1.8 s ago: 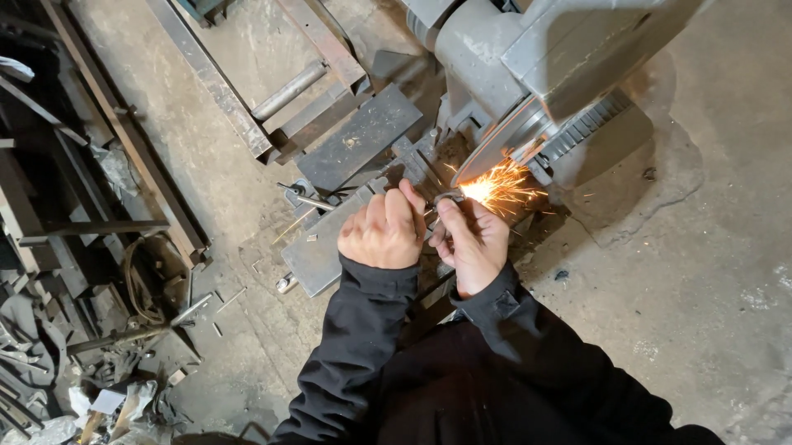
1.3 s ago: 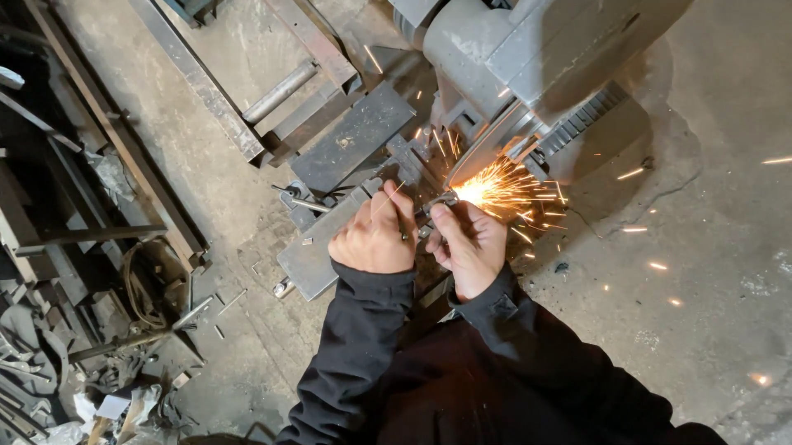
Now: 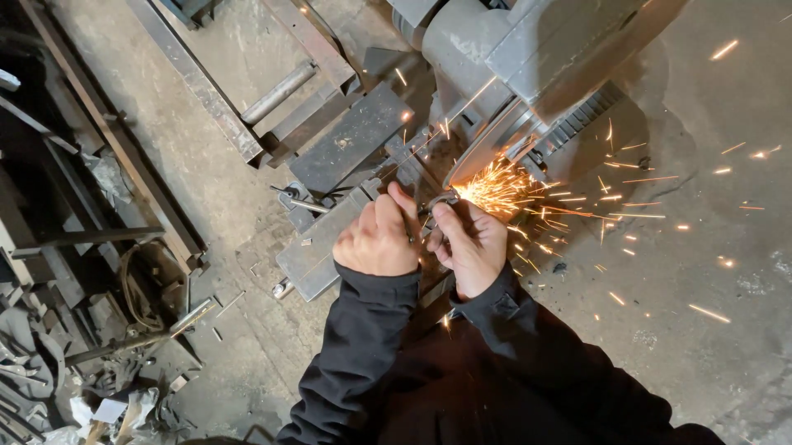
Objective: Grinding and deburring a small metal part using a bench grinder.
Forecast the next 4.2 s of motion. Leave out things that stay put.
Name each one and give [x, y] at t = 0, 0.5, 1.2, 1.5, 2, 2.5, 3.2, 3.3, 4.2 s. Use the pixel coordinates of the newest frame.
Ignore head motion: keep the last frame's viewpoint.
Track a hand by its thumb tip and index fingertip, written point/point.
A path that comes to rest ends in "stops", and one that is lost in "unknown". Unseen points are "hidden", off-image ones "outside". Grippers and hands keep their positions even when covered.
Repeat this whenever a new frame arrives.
small bent steel rod with cylindrical end: [436, 204] [438, 202] [437, 206] [439, 205] [434, 257] [411, 279] [392, 297] [392, 300] [389, 317]
left hand: [391, 184]/[393, 221] [397, 193]/[398, 229] [382, 177]/[386, 210] [390, 187]/[391, 222] [424, 279]/[408, 309] [384, 300]/[368, 290] [380, 368]/[365, 308] [380, 378]/[370, 309] [364, 341]/[368, 333]
right hand: [439, 203]/[437, 218] [439, 204]/[438, 220] [438, 204]/[438, 221] [441, 206]/[438, 219] [459, 257]/[441, 249] [426, 282]/[413, 257] [415, 293]/[408, 264] [414, 298]/[404, 268] [412, 313]/[402, 304]

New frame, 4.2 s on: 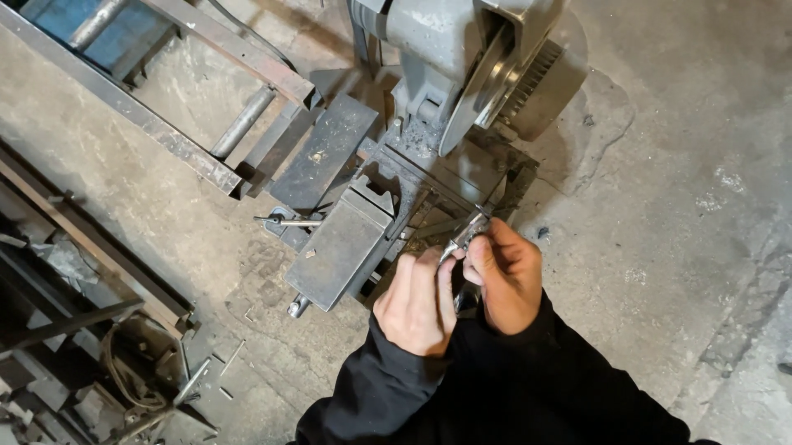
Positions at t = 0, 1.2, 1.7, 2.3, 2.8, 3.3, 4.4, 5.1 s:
small bent steel rod with cylindrical end: [462, 240] [452, 219] [493, 242] [484, 249] [432, 241] [422, 247] [477, 172] [484, 157]
left hand: [453, 256]/[453, 250] [448, 236]/[466, 243] [495, 273]/[501, 268] [457, 304]/[453, 307] [410, 247]/[420, 250] [418, 239]/[427, 246] [407, 239]/[421, 235] [405, 248]/[420, 241]
right hand: [478, 234]/[461, 237] [463, 222]/[436, 237] [503, 254]/[468, 243] [474, 274]/[470, 262] [424, 247]/[433, 251] [399, 246]/[409, 258] [472, 181]/[484, 199] [485, 176]/[484, 181]

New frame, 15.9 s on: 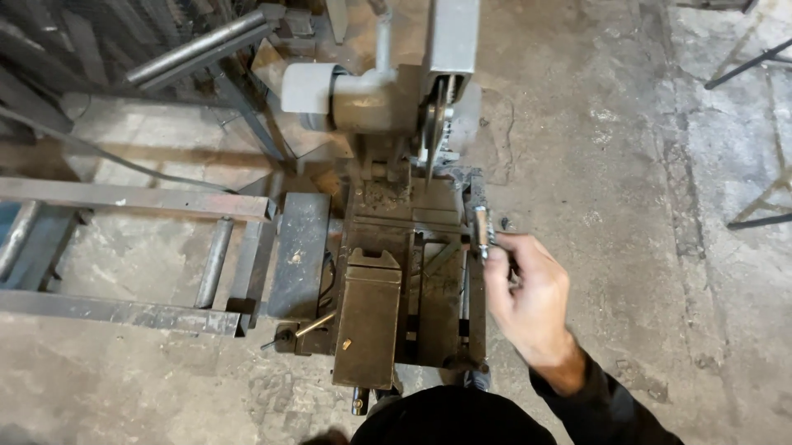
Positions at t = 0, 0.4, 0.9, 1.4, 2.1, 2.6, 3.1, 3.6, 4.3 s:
small bent steel rod with cylindrical end: [484, 240] [486, 289] [488, 287] [489, 289] [486, 282] [461, 250] [452, 221] [443, 211] [437, 204]
right hand: [497, 251]/[488, 245] [498, 291]/[490, 284] [492, 297]/[483, 287] [499, 293]/[476, 268] [486, 290]/[482, 282] [468, 246]/[465, 256] [463, 217]/[454, 228] [452, 207]/[441, 206] [447, 197]/[440, 209]

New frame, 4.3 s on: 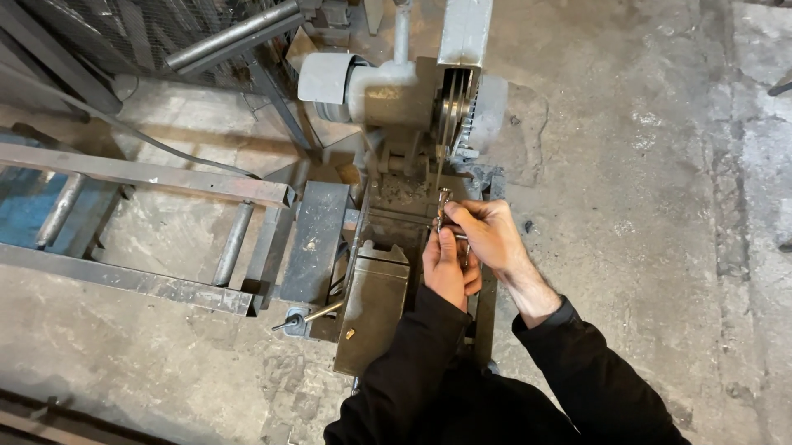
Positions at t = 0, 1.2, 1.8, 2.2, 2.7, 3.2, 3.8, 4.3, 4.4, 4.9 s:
small bent steel rod with cylindrical end: [442, 214] [439, 215] [439, 216] [444, 217] [461, 227] [467, 233] [469, 240] [481, 244] [492, 250] [493, 261]
left hand: [439, 230]/[457, 234] [439, 230]/[454, 239] [439, 230]/[458, 236] [441, 237]/[461, 237] [456, 247]/[475, 251] [458, 253]/[478, 257] [463, 255]/[487, 260] [483, 266]/[501, 280] [484, 272]/[497, 286] [472, 292]/[476, 295]
right hand: [451, 209]/[442, 220] [447, 209]/[443, 223] [449, 208]/[441, 220] [455, 213]/[444, 222] [467, 227]/[465, 212] [462, 236]/[474, 213] [487, 235]/[487, 223] [482, 270]/[479, 260] [481, 267]/[480, 266] [488, 281]/[492, 299]

